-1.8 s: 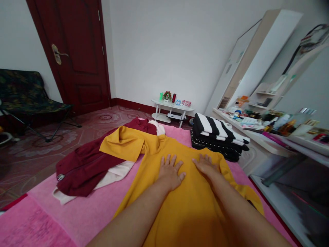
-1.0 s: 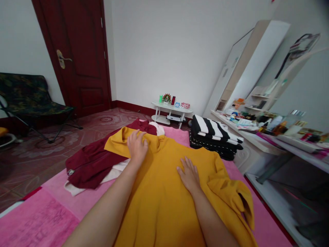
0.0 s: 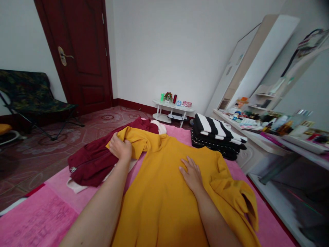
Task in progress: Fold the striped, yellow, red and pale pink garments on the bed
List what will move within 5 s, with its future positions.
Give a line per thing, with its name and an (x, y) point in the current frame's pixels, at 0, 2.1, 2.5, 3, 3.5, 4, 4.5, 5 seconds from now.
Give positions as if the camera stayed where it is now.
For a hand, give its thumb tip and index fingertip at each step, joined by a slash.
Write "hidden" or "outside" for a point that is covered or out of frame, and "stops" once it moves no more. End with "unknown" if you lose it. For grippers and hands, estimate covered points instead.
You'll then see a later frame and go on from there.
yellow long-sleeved top: (171, 189) (185, 196) (176, 197) (179, 202) (192, 210) (197, 202) (188, 197) (189, 190)
left hand: (125, 140)/(117, 133) (166, 138)/(168, 137) (160, 153)/(159, 145) (142, 192)/(135, 188) (161, 215)/(158, 211) (198, 231)/(200, 230) (182, 177)/(181, 165) (182, 176)/(180, 165)
right hand: (182, 167)/(182, 160) (230, 152)/(232, 157) (186, 172)/(188, 162) (187, 169)/(190, 166) (210, 154)/(208, 152) (217, 165)/(219, 159) (176, 160)/(170, 156) (176, 148)/(177, 143)

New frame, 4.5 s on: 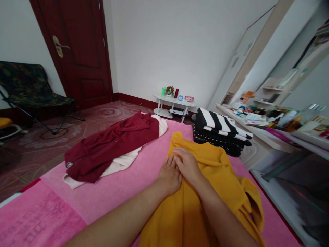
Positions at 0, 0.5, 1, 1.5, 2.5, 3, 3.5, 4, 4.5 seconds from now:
yellow long-sleeved top: (189, 193) (190, 186) (194, 221) (200, 229) (204, 225) (197, 205) (194, 199) (199, 207) (200, 212)
left hand: (183, 173)/(182, 161) (183, 173)/(181, 161) (181, 173)/(181, 162) (176, 193)/(183, 179) (183, 177)/(188, 169) (180, 171)/(180, 159) (182, 172)/(183, 161) (184, 174)/(185, 163) (184, 174)/(185, 164)
right hand: (177, 156)/(171, 151) (177, 144)/(178, 138) (187, 188)/(180, 177) outside outside (205, 157)/(203, 153) (204, 154)/(206, 154) (203, 193)/(208, 176) (235, 204)/(246, 212)

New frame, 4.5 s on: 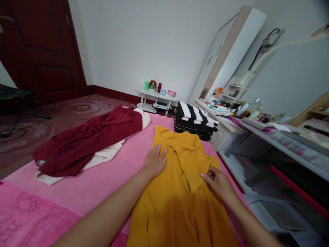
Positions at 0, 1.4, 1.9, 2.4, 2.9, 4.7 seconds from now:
yellow long-sleeved top: (177, 184) (178, 185) (177, 180) (179, 175) (180, 173) (178, 173)
left hand: (165, 158)/(166, 150) (165, 158)/(167, 150) (155, 143)/(159, 143) (159, 146)/(162, 142) (172, 133)/(172, 135) (166, 130)/(165, 128)
right hand: (202, 173)/(209, 176) (210, 139)/(214, 140) (157, 206)/(158, 205) (155, 184)/(152, 168) (157, 182)/(155, 184) (152, 189)/(146, 185)

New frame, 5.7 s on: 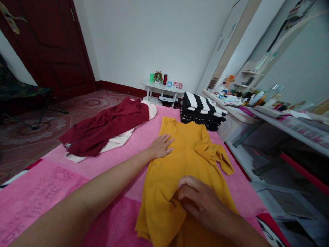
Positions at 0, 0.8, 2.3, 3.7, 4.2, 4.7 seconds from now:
yellow long-sleeved top: (184, 172) (184, 170) (183, 169) (181, 166) (179, 165) (176, 160)
left hand: (173, 149)/(173, 140) (174, 149)/(175, 140) (177, 149)/(176, 142) (181, 104)/(181, 108) (171, 105)/(169, 108) (160, 129)/(157, 131)
right hand: (190, 200)/(180, 201) outside (259, 133)/(244, 133) (214, 192)/(212, 198) (199, 201)/(199, 204) (205, 143)/(204, 145)

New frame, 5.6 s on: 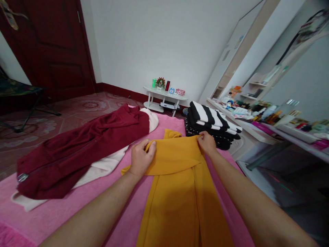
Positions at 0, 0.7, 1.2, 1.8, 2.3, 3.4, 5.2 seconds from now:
yellow long-sleeved top: (179, 189) (178, 214) (182, 223) (180, 215) (181, 216) (183, 226) (182, 194)
left hand: (154, 143)/(149, 152) (153, 149)/(151, 148) (173, 172)/(168, 172) (160, 184)/(156, 179) unknown
right hand: (199, 138)/(200, 135) (192, 169)/(191, 158) outside outside outside outside (208, 158)/(199, 153)

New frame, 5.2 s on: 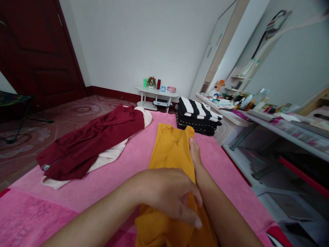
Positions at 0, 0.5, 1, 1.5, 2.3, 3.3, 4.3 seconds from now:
yellow long-sleeved top: (172, 165) (177, 183) (180, 178) (179, 179) (176, 184) stops
left hand: (200, 222)/(202, 208) (181, 171)/(184, 161) (181, 170)/(184, 159) (181, 169)/(184, 159) (178, 165)/(181, 158) (172, 160)/(176, 157) (145, 183)/(162, 177)
right hand: (192, 140)/(187, 138) (188, 143)/(191, 135) (185, 136)/(185, 132) (184, 136)/(184, 133) (189, 170)/(185, 159) outside (211, 207)/(198, 190)

